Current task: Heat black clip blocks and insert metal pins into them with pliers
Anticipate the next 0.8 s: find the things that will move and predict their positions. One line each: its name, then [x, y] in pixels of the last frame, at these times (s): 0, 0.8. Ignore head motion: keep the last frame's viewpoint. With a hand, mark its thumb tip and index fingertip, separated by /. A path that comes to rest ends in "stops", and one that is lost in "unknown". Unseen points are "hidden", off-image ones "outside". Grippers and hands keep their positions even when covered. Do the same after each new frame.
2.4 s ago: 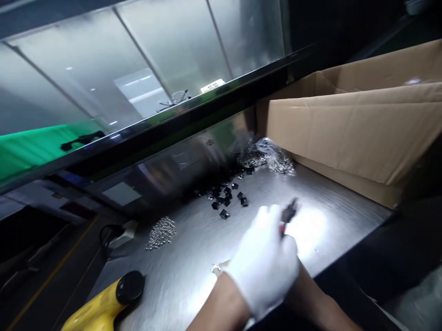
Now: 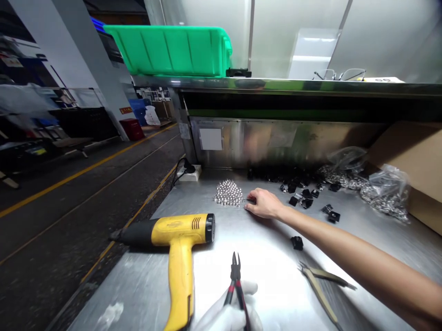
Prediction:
red-and-black cutting pliers: [235, 280] [242, 264]
left hand: [246, 309]/[250, 288] [247, 283]/[257, 269]

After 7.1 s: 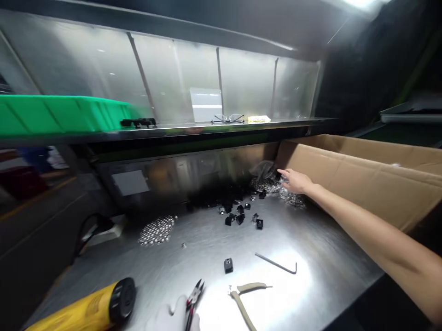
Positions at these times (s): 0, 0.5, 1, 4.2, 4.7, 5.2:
clear plastic bag of metal pins: [291, 193] [287, 186] [263, 190] [98, 262] [103, 262] [107, 261]
bunch of loose metal pins: [157, 230] [157, 230] [157, 230] [167, 237] [158, 233] [148, 238]
right hand: [280, 183]/[280, 175] [283, 166]/[286, 166] [257, 142]/[257, 150] [160, 248]/[163, 241] [154, 241]/[158, 234] [149, 222]/[154, 221]

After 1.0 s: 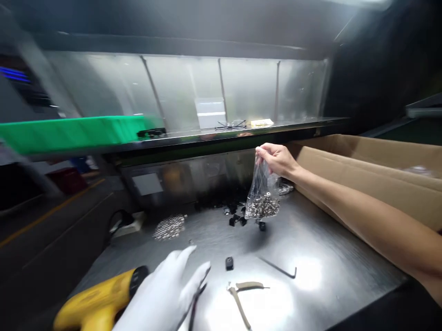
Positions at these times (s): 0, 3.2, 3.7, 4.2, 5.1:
clear plastic bag of metal pins: [262, 195] [126, 248] [129, 248] [133, 248] [126, 252]
bunch of loose metal pins: [170, 227] [180, 231] [173, 227] [164, 231] [164, 231]
left hand: [200, 268]/[193, 250] [108, 243]/[107, 258] unknown
right hand: [258, 148]/[259, 155] [175, 241]/[177, 235] [170, 234]/[173, 229] [165, 217]/[170, 216] [128, 243]/[125, 253]

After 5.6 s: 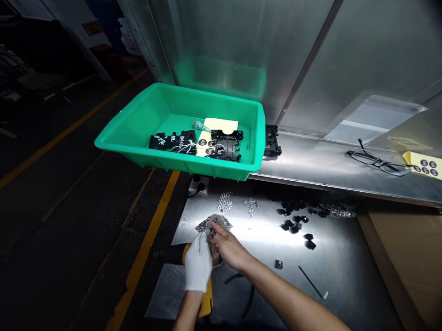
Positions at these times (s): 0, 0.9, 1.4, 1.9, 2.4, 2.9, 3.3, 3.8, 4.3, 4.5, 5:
bunch of loose metal pins: [225, 201] [225, 201] [225, 201] [225, 201] [225, 201] [225, 201] [225, 201] [221, 204] [233, 202] [239, 201] [238, 199]
left hand: [204, 236]/[209, 233] [206, 241]/[210, 239] [204, 237]/[209, 235] [206, 240]/[213, 239] [204, 239]/[209, 236] [207, 240]/[210, 235] [208, 239]/[212, 236] [210, 241]/[214, 236] [214, 234]/[219, 232] [212, 232]/[217, 230] [209, 230]/[213, 229]

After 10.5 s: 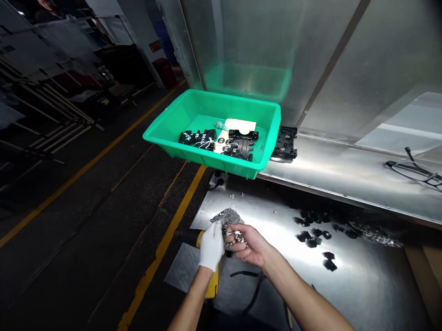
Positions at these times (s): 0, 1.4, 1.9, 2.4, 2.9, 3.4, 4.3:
clear plastic bag of metal pins: [227, 223] [228, 222] [226, 220] [224, 223] [222, 226] [228, 220] [252, 222]
bunch of loose metal pins: [237, 237] hidden [234, 200] [249, 211] hidden hidden hidden
right hand: [232, 222]/[229, 230] [239, 201]/[240, 193] [228, 203]/[229, 199] [237, 204]/[240, 208] [227, 223]/[228, 220] [244, 206]/[246, 205] [254, 215]/[255, 209]

